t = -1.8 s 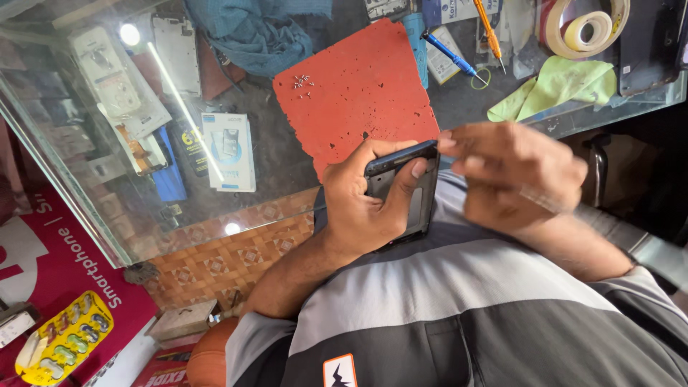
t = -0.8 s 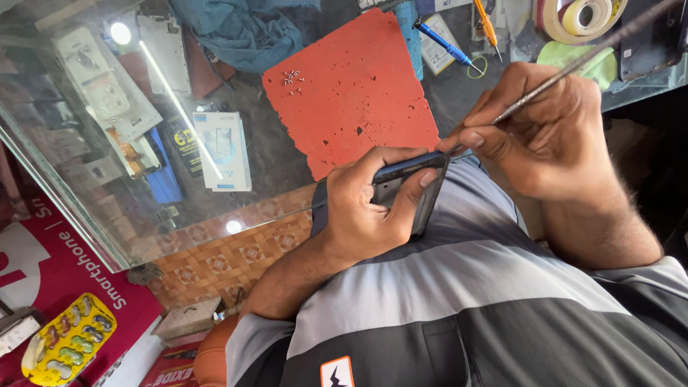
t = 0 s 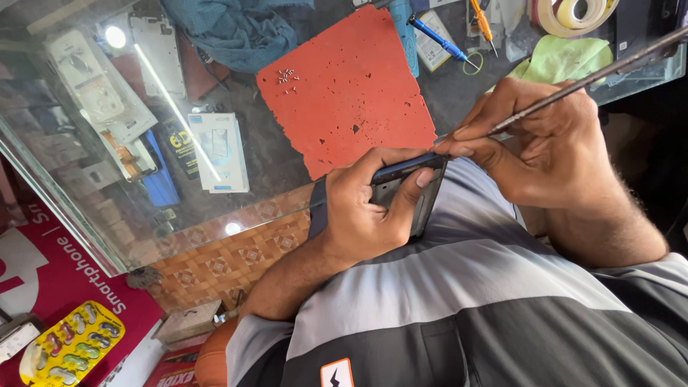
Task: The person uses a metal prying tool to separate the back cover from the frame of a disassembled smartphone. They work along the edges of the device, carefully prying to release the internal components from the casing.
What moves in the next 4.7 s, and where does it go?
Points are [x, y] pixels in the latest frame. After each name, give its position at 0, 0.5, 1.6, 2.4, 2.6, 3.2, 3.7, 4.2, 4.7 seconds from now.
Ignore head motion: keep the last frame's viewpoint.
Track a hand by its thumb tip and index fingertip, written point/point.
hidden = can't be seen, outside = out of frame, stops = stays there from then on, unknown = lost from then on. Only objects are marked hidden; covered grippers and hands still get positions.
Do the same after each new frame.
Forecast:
disassembled smartphone frame: [409, 197] [400, 189] [409, 198] [378, 166] [382, 164] [382, 166] [372, 145] [363, 134] [352, 112]
metal prying tool: [570, 90] [571, 138] [568, 74] [579, 114] [529, 140] [489, 158] [493, 164] [489, 171] [500, 175]
left hand: [429, 171]/[418, 158] [371, 155]/[405, 136] [405, 169]/[414, 154] [381, 144]/[364, 107] [384, 143]/[368, 107] [380, 141]/[370, 109] [363, 129]/[345, 97] [340, 129]/[327, 89] [317, 149]/[290, 73]
right hand: [461, 145]/[469, 138] [457, 138]/[472, 132] [463, 128]/[469, 132] [465, 112]/[463, 106] [439, 124]/[446, 121] [450, 122]/[436, 110] [455, 124]/[442, 114] [443, 139]/[428, 112] [447, 168]/[421, 155]

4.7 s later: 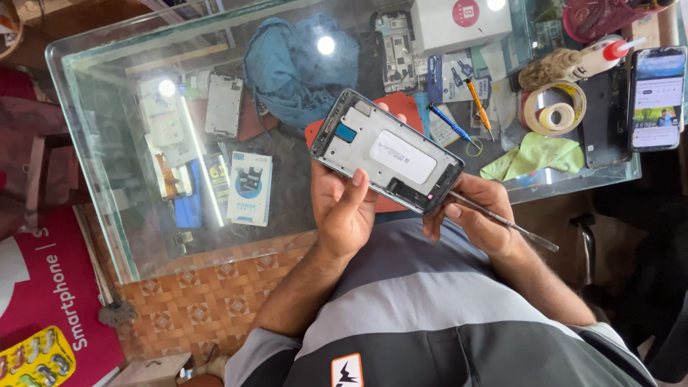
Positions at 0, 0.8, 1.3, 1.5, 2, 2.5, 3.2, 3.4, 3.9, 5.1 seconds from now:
disassembled smartphone frame: [387, 152] [385, 160] [390, 158] [391, 156] [394, 156] [399, 157] [422, 158] [437, 186] [464, 225] [421, 226]
metal prying tool: [492, 217] [489, 225] [497, 222] [498, 219] [492, 220] [499, 228] [529, 205] [550, 202] [572, 198] [569, 194]
left hand: [364, 168]/[351, 115] [366, 181]/[342, 125] [353, 186]/[340, 137] [339, 187]/[339, 138] [308, 198]/[340, 139] [312, 187]/[346, 141] [312, 180]/[348, 143] [359, 205]/[372, 163] [407, 237]/[418, 211] [425, 192]/[423, 170]
right hand: [451, 207]/[431, 196] [446, 211]/[433, 204] [455, 207]/[436, 194] [458, 203]/[438, 188] [449, 200]/[436, 189] [459, 211]/[446, 199] [486, 172]/[476, 170] [516, 166]/[496, 165] [549, 179]/[508, 176] [482, 183]/[499, 177]

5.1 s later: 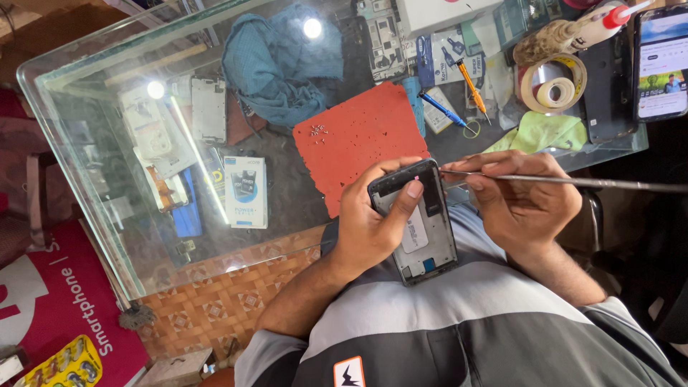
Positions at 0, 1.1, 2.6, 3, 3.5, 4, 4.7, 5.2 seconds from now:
disassembled smartphone frame: [415, 223] [429, 225] [423, 223] [423, 222] [432, 226] [423, 228] [407, 229] [411, 231]
metal prying tool: [570, 181] [551, 234] [547, 240] [529, 259] [545, 253] [511, 268] [490, 289] [491, 283]
left hand: [416, 187]/[414, 163] [430, 198]/[425, 178] [427, 209]/[422, 225] [432, 210]/[424, 229] [443, 219]/[436, 227] [435, 221]/[429, 229] [426, 233]/[427, 211] [427, 212]/[426, 188]
right hand: [476, 173]/[495, 166] [467, 178]/[482, 189] [465, 205]/[485, 207] [458, 197]/[482, 211] [465, 200]/[492, 209] [461, 215]/[483, 219] [448, 238]/[475, 247] [449, 221]/[473, 235]

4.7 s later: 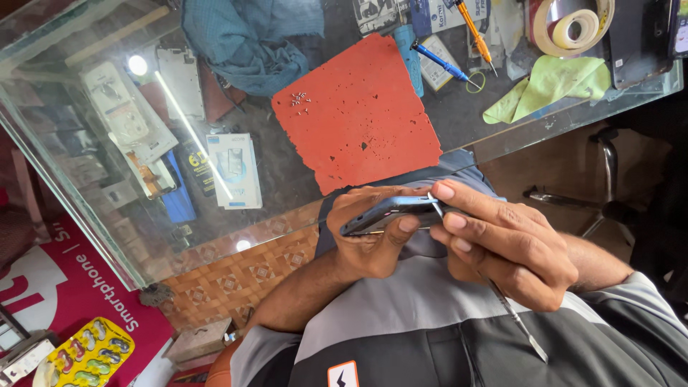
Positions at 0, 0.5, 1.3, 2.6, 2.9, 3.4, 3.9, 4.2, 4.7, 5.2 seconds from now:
disassembled smartphone frame: [396, 215] [398, 219] [384, 204] [363, 160] [387, 150] [397, 144] [349, 152] [379, 113] [417, 129] [380, 140]
metal prying tool: [490, 282] [492, 273] [567, 212] [565, 186] [576, 149] [570, 142] [531, 151] [530, 153] [567, 138] [507, 181]
left hand: [417, 219]/[418, 193] [416, 195]/[412, 169] [384, 178]/[385, 122] [310, 143]/[313, 114] [285, 177]/[326, 148] [350, 171]/[359, 161] [309, 129]/[311, 121] [339, 141]/[325, 115] [325, 157]/[363, 131] [318, 125]/[403, 100]
right hand: [442, 224]/[472, 233] [443, 203]/[471, 218] [484, 179]/[513, 175] [483, 166]/[483, 159] [524, 128]/[520, 126] [514, 114]/[511, 120] [477, 127]/[474, 124] [475, 138]/[458, 128] [507, 110]/[488, 99] [472, 129]/[470, 99]

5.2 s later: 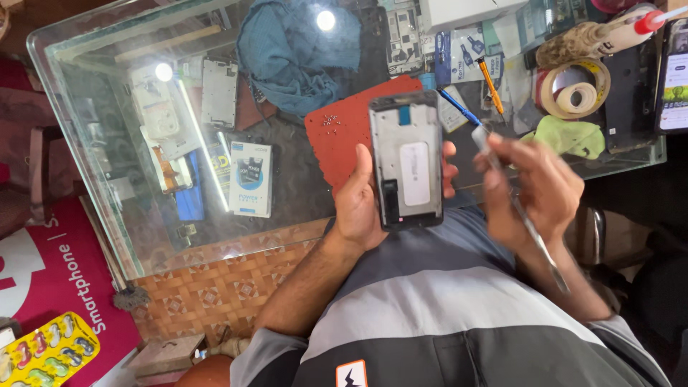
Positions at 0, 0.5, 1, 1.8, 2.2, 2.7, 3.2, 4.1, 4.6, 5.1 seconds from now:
disassembled smartphone frame: [407, 161] [402, 158] [394, 150] [390, 146] [384, 147] [364, 143] [366, 143] [368, 143] [373, 136] [359, 142]
metal prying tool: [520, 210] [450, 239] [436, 247] [434, 243] [428, 242] [525, 235] [528, 247] [506, 257] [508, 264] [493, 271]
left hand: [356, 139]/[432, 130] [358, 140]/[419, 120] [359, 143]/[415, 125] [354, 143]/[415, 125] [344, 141]/[408, 120] [300, 144]/[400, 124] [299, 150]/[405, 135] [307, 160]/[411, 137] [314, 159]/[413, 128] [294, 160]/[392, 130]
right hand: [494, 162]/[495, 136] [421, 208]/[421, 201] [415, 215]/[409, 200] [412, 222]/[411, 194] [411, 208]/[402, 194] [459, 212]/[471, 208] [463, 212]/[481, 211] [436, 232]/[452, 230] [425, 221]/[443, 226] [423, 221]/[443, 228]

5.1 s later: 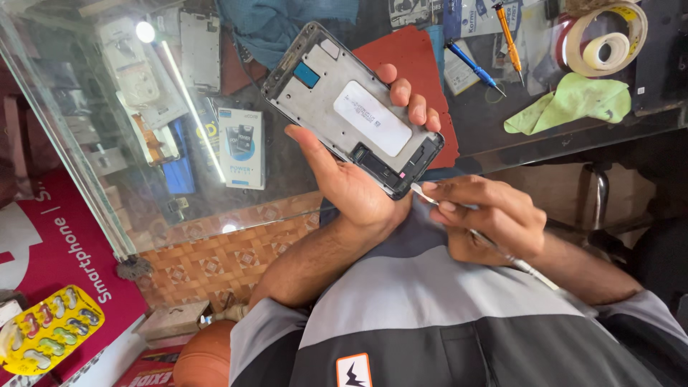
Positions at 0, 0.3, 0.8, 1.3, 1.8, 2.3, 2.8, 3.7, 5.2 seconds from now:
disassembled smartphone frame: [354, 111] [364, 106] [365, 113] [363, 114] [376, 101] [381, 97] [373, 100] [348, 106] [346, 106]
metal prying tool: [503, 252] [528, 254] [496, 256] [513, 251] [553, 214] [548, 205] [543, 215] [492, 287] [553, 200]
left hand: [281, 133]/[392, 95] [293, 129]/[407, 92] [285, 126]/[394, 86] [287, 127]/[392, 85] [299, 115]/[422, 92] [301, 116]/[421, 88] [297, 124]/[415, 89] [282, 147]/[385, 84] [276, 163]/[395, 93]
right hand: [427, 198]/[449, 206] [434, 196]/[457, 204] [434, 198]/[457, 208] [435, 210]/[458, 206] [447, 201]/[465, 197] [438, 204]/[467, 190] [438, 208]/[464, 199] [430, 202]/[452, 221] [438, 191]/[467, 188]

